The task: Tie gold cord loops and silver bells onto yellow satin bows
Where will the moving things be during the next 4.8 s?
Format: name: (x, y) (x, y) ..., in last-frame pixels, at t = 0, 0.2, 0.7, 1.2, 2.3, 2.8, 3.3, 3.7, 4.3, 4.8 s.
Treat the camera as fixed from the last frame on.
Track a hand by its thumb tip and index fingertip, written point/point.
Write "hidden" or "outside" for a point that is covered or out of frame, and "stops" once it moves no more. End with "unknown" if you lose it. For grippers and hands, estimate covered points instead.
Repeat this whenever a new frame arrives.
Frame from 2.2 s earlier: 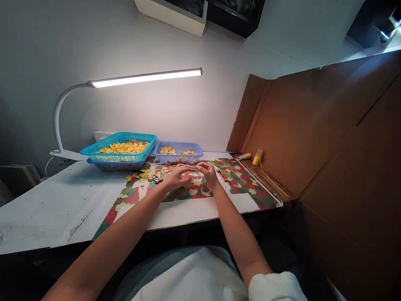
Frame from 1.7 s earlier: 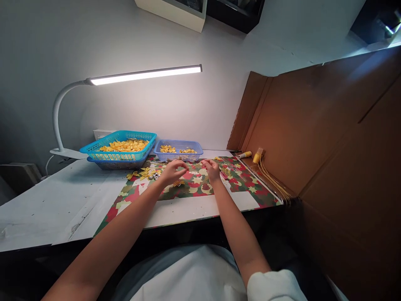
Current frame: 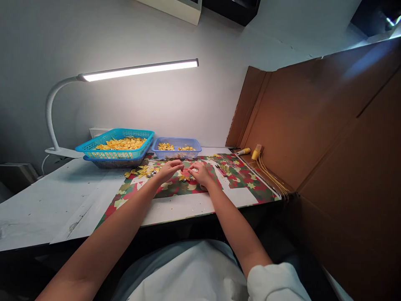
left hand: (185, 166)/(181, 172) (185, 165)/(181, 172) (185, 166)/(182, 177) (185, 168)/(180, 174) (183, 166)/(181, 168) (193, 170)/(190, 167) (188, 170)/(185, 171) (187, 172)/(185, 172) (188, 171)/(184, 169) (187, 174)/(184, 169)
right hand: (188, 170)/(187, 173) (187, 169)/(186, 173) (195, 166)/(196, 172) (195, 169)/(196, 174) (199, 168)/(200, 172) (196, 162)/(195, 167) (199, 163)/(200, 168) (203, 163)/(200, 167) (185, 172)/(184, 173) (186, 170)/(186, 172)

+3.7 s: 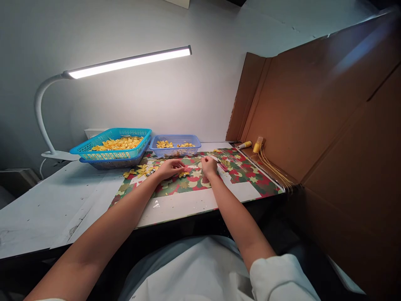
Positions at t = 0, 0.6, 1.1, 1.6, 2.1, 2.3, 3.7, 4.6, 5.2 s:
right hand: (203, 159)/(200, 163) (185, 169)/(184, 170) (186, 167)/(186, 169) (188, 166)/(187, 167) (190, 165)/(189, 166) (190, 165)/(189, 166) (193, 162)/(191, 164) (196, 160)/(194, 162) (197, 157)/(195, 159)

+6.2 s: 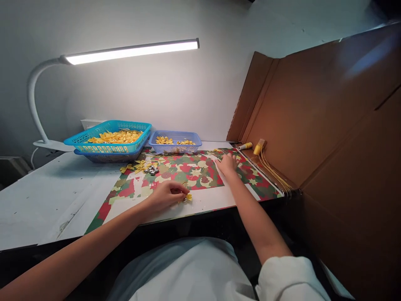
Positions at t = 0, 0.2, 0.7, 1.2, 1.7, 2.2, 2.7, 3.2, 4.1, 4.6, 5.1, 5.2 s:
yellow satin bow with bell: (188, 196) (189, 198) (190, 198) (187, 196) (187, 196) (188, 196) (188, 196) (191, 201) (184, 179) (179, 167) (180, 170) (180, 170)
pink thread snips: (221, 162) (221, 163) (211, 162) (192, 191) (190, 192) (191, 193) (192, 193) (196, 187) (216, 180) stops
bunch of gold cords: (232, 159) (231, 160) (227, 161) (223, 164) stops
left hand: (186, 195)/(189, 194) (188, 197)/(190, 196) (188, 199)/(191, 194) (188, 201)/(192, 192) (188, 201)/(193, 190) (187, 201)/(193, 190) (188, 201)/(193, 190) (190, 192)/(191, 182) (186, 184)/(177, 189) (175, 169)/(171, 176) (178, 172)/(177, 175) (179, 172)/(178, 175)
right hand: (215, 160)/(220, 159) (223, 165)/(226, 164) (218, 161)/(217, 165) (195, 195)/(203, 200) (191, 191)/(198, 202) (191, 191)/(199, 202) (191, 190)/(196, 201) (196, 184)/(204, 195) (185, 174)/(186, 181) (181, 169)/(182, 173) (184, 170)/(185, 176) (184, 171)/(186, 177)

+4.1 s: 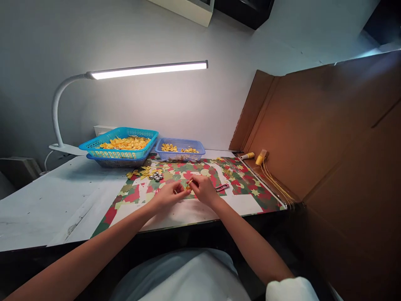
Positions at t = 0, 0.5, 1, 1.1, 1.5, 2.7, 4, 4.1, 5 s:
yellow satin bow with bell: (189, 186) (184, 174) (185, 177) (185, 177) (186, 178) (185, 178) (181, 202) stops
left hand: (190, 191)/(181, 196) (181, 176)/(176, 182) (183, 179)/(181, 182) (184, 179)/(182, 182) (185, 176)/(179, 185) (183, 176)/(179, 184) (178, 199)/(179, 206) (176, 201)/(177, 208) (176, 197)/(176, 209)
right hand: (189, 182)/(191, 188) (186, 176)/(187, 180) (188, 177)/(189, 183) (188, 178)/(190, 184) (188, 177)/(192, 185) (188, 179)/(193, 185) (189, 198)/(189, 210) (188, 201)/(188, 214) (186, 195)/(188, 206)

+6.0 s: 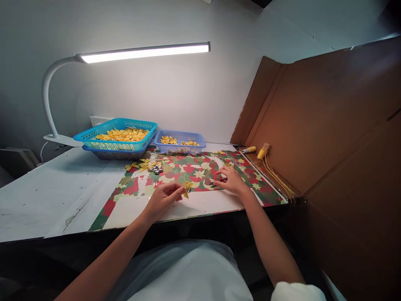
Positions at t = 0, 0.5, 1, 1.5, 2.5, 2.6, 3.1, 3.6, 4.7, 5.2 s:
yellow satin bow with bell: (187, 189) (187, 188) (186, 186) (186, 186) (184, 187) (184, 188) (185, 191) (186, 192) (186, 190) (191, 141)
pink thread snips: (218, 182) (213, 177) (194, 185) (194, 186) (200, 182) (200, 185) (196, 190) (198, 190) (202, 187) (222, 177)
left hand: (187, 188)/(185, 195) (189, 191)/(188, 197) (188, 190)/(187, 196) (188, 190)/(187, 196) (188, 192)/(186, 190) (189, 193)/(187, 188) (190, 195)/(188, 183) (189, 197)/(189, 183) (188, 195)/(188, 183) (193, 140)/(192, 141)
right hand: (214, 182)/(215, 177) (217, 177)/(217, 179) (194, 190)/(197, 193) (194, 189)/(198, 194) (202, 184)/(205, 189) (203, 188)/(207, 192) (199, 194)/(204, 194) (198, 195)/(202, 194) (199, 190)/(203, 190) (217, 178)/(219, 181)

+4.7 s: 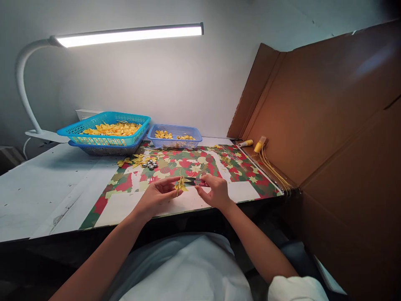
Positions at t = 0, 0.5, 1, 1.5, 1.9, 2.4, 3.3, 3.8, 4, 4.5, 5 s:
yellow satin bow with bell: (181, 186) (186, 135) hidden hidden hidden hidden hidden hidden hidden hidden hidden
pink thread snips: (195, 181) (219, 170) (228, 173) (235, 180) stops
bunch of gold cords: (225, 161) (225, 161) (225, 161) (226, 159) (205, 174) (190, 177) (202, 177) stops
yellow satin bow: hidden hidden hidden (137, 160) (162, 154) (165, 162) hidden hidden hidden hidden hidden
left hand: (184, 191)/(183, 178) (188, 134)/(188, 135) (140, 159)/(147, 158) (139, 165)/(134, 166) (167, 156)/(165, 156) (169, 161)/(170, 161) (186, 157)/(183, 164) (184, 155)/(180, 163) (184, 156)/(180, 163) (178, 151)/(178, 157) (187, 162)/(186, 164)
right hand: (195, 185)/(199, 185) (214, 172)/(216, 175) (224, 174)/(223, 171) (219, 171)/(218, 169) (200, 160)/(198, 163) (174, 169)/(183, 172) (186, 152)/(186, 152) (189, 151)/(187, 153) (186, 154)/(185, 155) (188, 155)/(188, 158) (188, 158)/(187, 161)

